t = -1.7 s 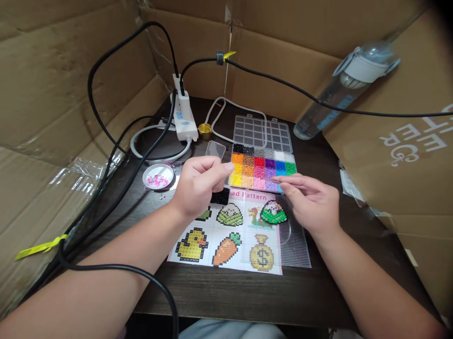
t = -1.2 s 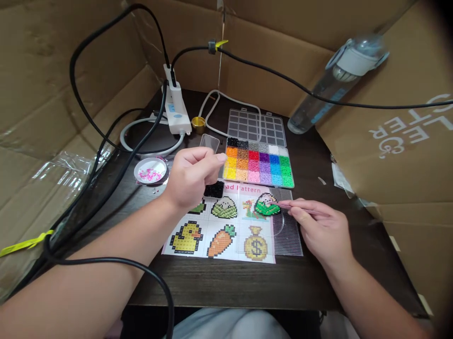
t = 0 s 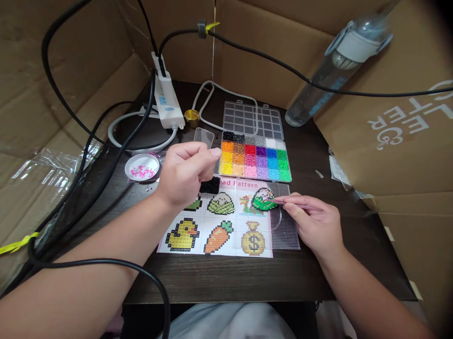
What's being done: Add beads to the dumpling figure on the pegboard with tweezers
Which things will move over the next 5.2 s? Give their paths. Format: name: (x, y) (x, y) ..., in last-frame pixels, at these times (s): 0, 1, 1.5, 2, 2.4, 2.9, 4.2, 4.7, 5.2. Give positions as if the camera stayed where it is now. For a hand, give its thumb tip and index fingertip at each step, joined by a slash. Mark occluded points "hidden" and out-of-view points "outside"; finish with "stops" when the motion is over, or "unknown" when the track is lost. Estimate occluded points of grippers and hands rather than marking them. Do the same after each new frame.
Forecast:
pink tweezers: (293, 202) (295, 202) (321, 196) (343, 204) (334, 205) (327, 176) (267, 172) (267, 172) (318, 176)
right hand: (285, 203)/(280, 201) (287, 203)/(285, 199) (320, 196)/(321, 190) (339, 201)/(349, 204) (332, 203)/(331, 198) (311, 172)/(308, 164) (254, 170)/(248, 170) (254, 169)/(249, 169) (297, 176)/(293, 173)

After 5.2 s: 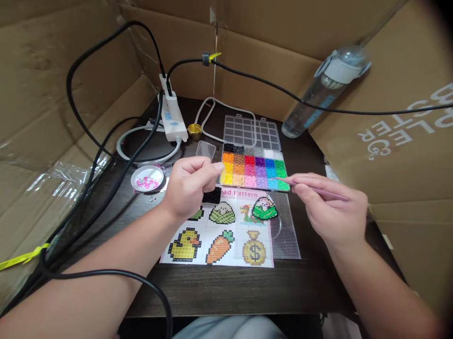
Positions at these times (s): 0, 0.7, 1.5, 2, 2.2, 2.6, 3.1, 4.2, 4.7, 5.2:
pink tweezers: (314, 186) (297, 217) (293, 215) stops
right hand: (295, 187)/(291, 184) (284, 214)/(278, 213) (284, 214)/(278, 213) (284, 215)/(278, 212) (284, 214)/(279, 211) (283, 214)/(277, 212) (283, 213)/(279, 211) (283, 213)/(278, 211) (282, 212)/(276, 209) (281, 211)/(277, 207)

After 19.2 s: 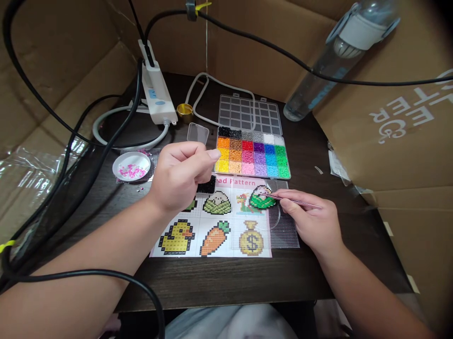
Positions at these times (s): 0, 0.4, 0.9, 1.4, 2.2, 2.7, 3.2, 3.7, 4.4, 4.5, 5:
pink tweezers: (294, 201) (293, 200) (294, 200) (295, 200) (295, 201) (294, 201) (296, 200) (301, 198) (293, 199) (293, 200) (301, 193)
right hand: (280, 199)/(276, 195) (280, 199)/(276, 196) (281, 199)/(277, 197) (281, 199)/(277, 196) (281, 200)/(276, 197) (279, 199)/(276, 197) (281, 199)/(278, 195) (288, 195)/(285, 190) (280, 197)/(274, 195) (280, 197)/(274, 195) (292, 193)/(287, 189)

